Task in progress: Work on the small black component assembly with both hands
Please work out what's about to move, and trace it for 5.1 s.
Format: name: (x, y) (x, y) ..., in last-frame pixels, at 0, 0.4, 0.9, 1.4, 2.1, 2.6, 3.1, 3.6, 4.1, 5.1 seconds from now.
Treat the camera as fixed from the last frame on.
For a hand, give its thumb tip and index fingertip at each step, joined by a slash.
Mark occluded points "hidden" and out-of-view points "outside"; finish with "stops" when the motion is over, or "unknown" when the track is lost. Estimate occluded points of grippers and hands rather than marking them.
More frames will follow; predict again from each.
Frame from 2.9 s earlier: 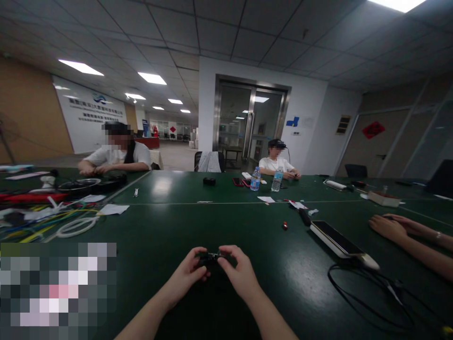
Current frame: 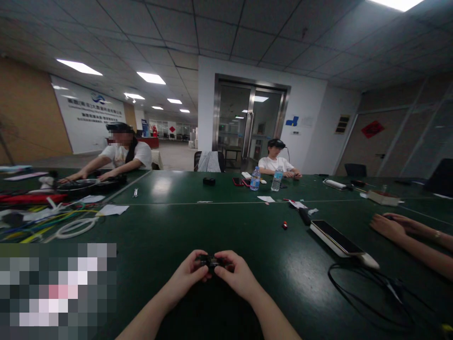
small dark metal clip: hidden hidden hidden hidden hidden hidden (218, 257) (239, 239) (244, 235) (242, 236)
right hand: (216, 270)/(214, 257) (218, 267)/(214, 256) (218, 265)/(215, 254) (216, 268)/(214, 256) (215, 272)/(211, 263) (215, 272)/(212, 262) (218, 264)/(216, 256) (239, 242)/(238, 234) (245, 238)/(246, 231) (243, 240)/(243, 232)

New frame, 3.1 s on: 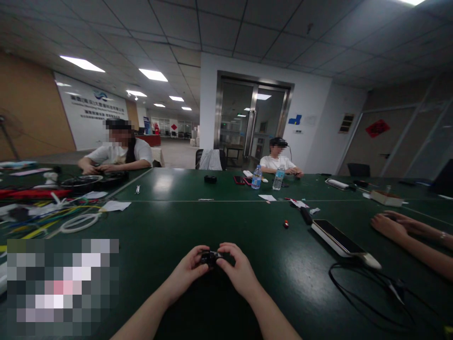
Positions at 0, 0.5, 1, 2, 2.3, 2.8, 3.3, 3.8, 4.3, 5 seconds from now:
small dark metal clip: (219, 254) (240, 237) (245, 233) (243, 234) (243, 234) (233, 241) hidden hidden hidden hidden
right hand: (219, 261)/(217, 253) (240, 240)/(239, 231) (247, 236)/(247, 229) (244, 238)/(244, 230) (244, 238)/(243, 231) (233, 246)/(232, 237) (214, 268)/(212, 258) (213, 271)/(211, 260) (215, 271)/(211, 258) (215, 270)/(212, 253)

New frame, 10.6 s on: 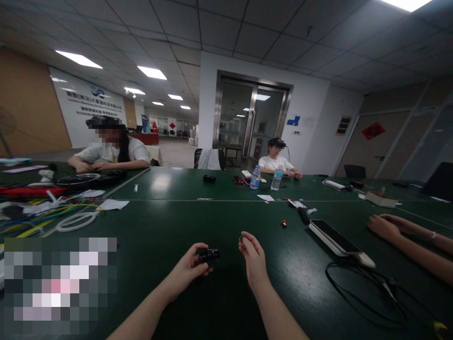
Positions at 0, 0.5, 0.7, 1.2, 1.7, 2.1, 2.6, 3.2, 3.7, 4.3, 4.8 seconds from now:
small dark metal clip: (241, 238) (223, 249) hidden hidden hidden hidden hidden hidden hidden hidden hidden
left hand: (208, 264)/(208, 248) (209, 266)/(209, 248) (210, 267)/(210, 250) (210, 266)/(210, 250) (211, 260)/(209, 254) (208, 257)/(209, 252) (210, 265)/(210, 250) (210, 259)/(209, 251) (211, 251)/(210, 243) (202, 270)/(205, 260) (202, 269)/(206, 257)
right hand: (243, 238)/(242, 233) (222, 255)/(221, 246) (214, 267)/(210, 257) (218, 268)/(216, 245) (212, 274)/(210, 254) (214, 269)/(211, 251) (216, 264)/(214, 250) (215, 266)/(212, 253) (215, 262)/(214, 244) (216, 274)/(212, 256) (210, 275)/(209, 259)

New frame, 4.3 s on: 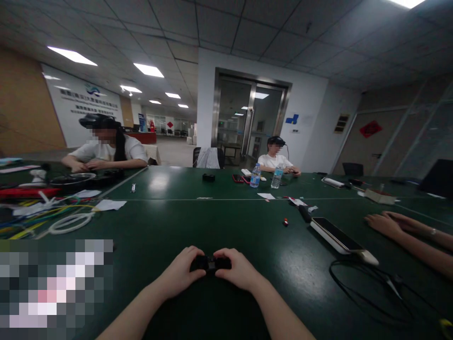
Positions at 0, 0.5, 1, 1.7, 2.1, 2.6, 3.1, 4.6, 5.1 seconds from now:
black component assembly: (209, 263) (207, 264) (206, 264) (206, 263) (204, 259) (206, 255) (206, 254) (209, 258) (208, 259)
small dark metal clip: hidden hidden hidden hidden (218, 253) (237, 235) (242, 232) hidden hidden
left hand: (203, 272)/(207, 261) (204, 271)/(208, 258) (203, 273)/(207, 257) (203, 272)/(207, 257) (203, 270)/(207, 254) (205, 265)/(207, 247) (205, 265)/(207, 246) (208, 262)/(208, 249) (208, 264)/(209, 251)
right hand: (218, 276)/(214, 257) (212, 276)/(210, 260) (211, 275)/(210, 263) (212, 272)/(211, 261) (221, 261)/(218, 252) (239, 239)/(236, 231) (247, 234)/(243, 228) (216, 269)/(210, 253) (216, 265)/(210, 258)

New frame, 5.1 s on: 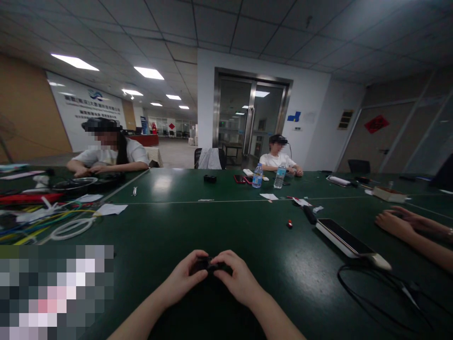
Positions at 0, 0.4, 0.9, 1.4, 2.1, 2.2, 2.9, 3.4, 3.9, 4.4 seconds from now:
left hand: (208, 272)/(210, 258) (207, 274)/(209, 258) (207, 283)/(212, 260) (209, 280)/(212, 262) (208, 282)/(212, 263) (209, 281)/(212, 265) (208, 278)/(211, 265) (209, 278)/(210, 265) (209, 278)/(210, 265) (209, 282)/(212, 271)
right hand: (216, 273)/(210, 265) (216, 275)/(215, 253) (213, 270)/(213, 263) (220, 257)/(216, 255) (212, 278)/(212, 268) (212, 280)/(211, 271) (213, 279)/(211, 267) (214, 280)/(215, 272) (215, 280)/(209, 265) (216, 286)/(206, 276)

